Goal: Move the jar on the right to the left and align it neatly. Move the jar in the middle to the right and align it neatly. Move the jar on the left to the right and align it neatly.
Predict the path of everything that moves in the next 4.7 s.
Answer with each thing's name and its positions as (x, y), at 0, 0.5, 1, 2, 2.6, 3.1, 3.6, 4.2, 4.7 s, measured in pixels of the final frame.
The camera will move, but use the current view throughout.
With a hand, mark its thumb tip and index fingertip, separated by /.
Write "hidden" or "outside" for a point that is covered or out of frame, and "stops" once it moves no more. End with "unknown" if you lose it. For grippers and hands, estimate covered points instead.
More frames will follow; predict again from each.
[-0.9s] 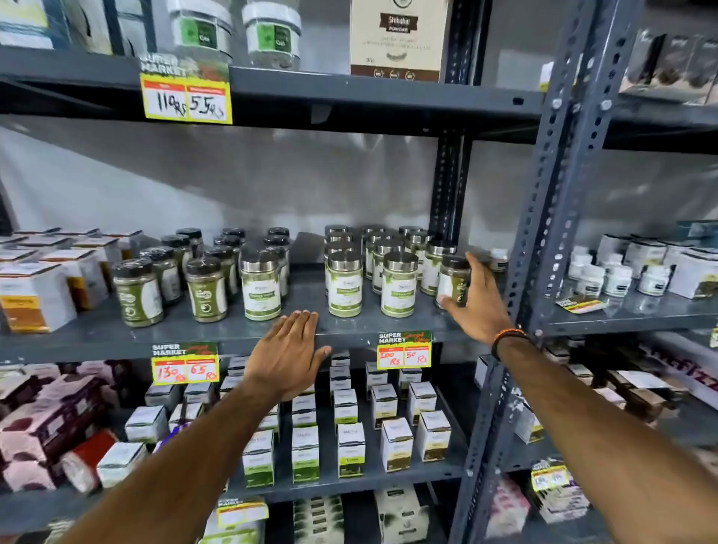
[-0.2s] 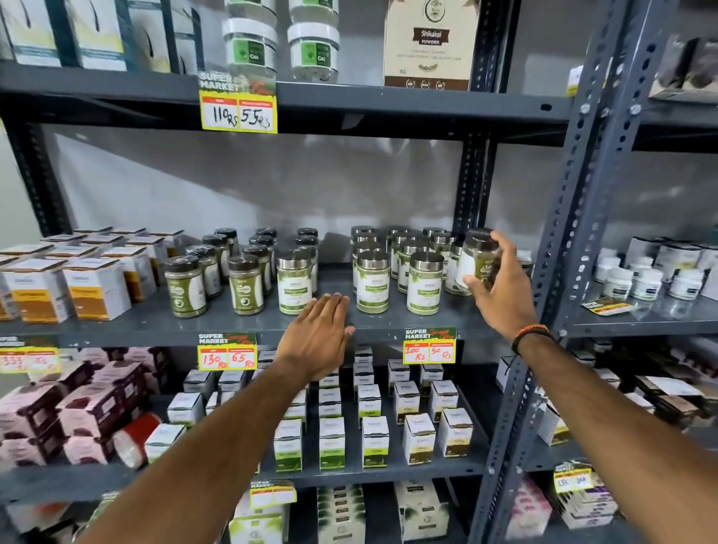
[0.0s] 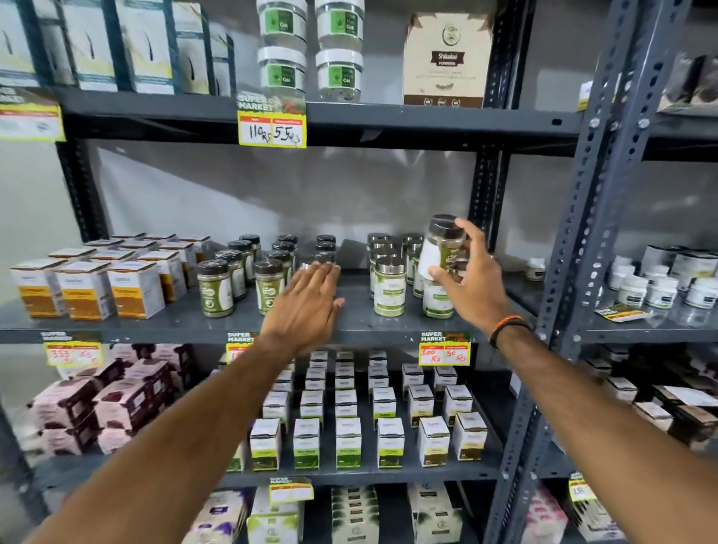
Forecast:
green jar with dark lid: (441, 248) (294, 296) (283, 297) stops
white-labelled jar with silver lid: (315, 282) (315, 282) (315, 282) (319, 281) (416, 239) (505, 284) (490, 295) (489, 287) (489, 285)
left hand: (338, 296)/(332, 267) (200, 321)/(184, 301) (200, 328)/(189, 316) (199, 329)/(187, 314) (306, 266)/(290, 239) (379, 325)/(356, 304) (377, 328)/(359, 308) stops
right hand: (432, 271)/(457, 222) (287, 310)/(305, 264) (273, 315)/(294, 263) (315, 301)/(330, 255) (409, 267)/(434, 209) (499, 307)/(525, 257) (481, 318)/(518, 271) (474, 312)/(490, 302) (473, 310)/(488, 302)

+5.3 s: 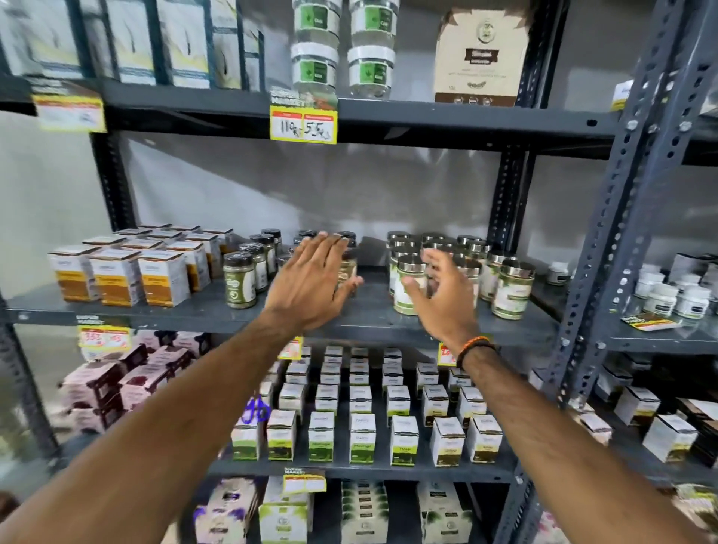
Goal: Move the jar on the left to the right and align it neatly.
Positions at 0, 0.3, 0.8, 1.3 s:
green jar with dark lid: (307, 291) (307, 291) (306, 290) (335, 283)
left hand: (359, 274)/(339, 239) (243, 278)/(222, 252) (224, 312)/(206, 303) (223, 314)/(209, 305)
right hand: (404, 277)/(424, 251) (311, 300)/(339, 252) (295, 310)/(322, 290) (321, 303)/(342, 298)

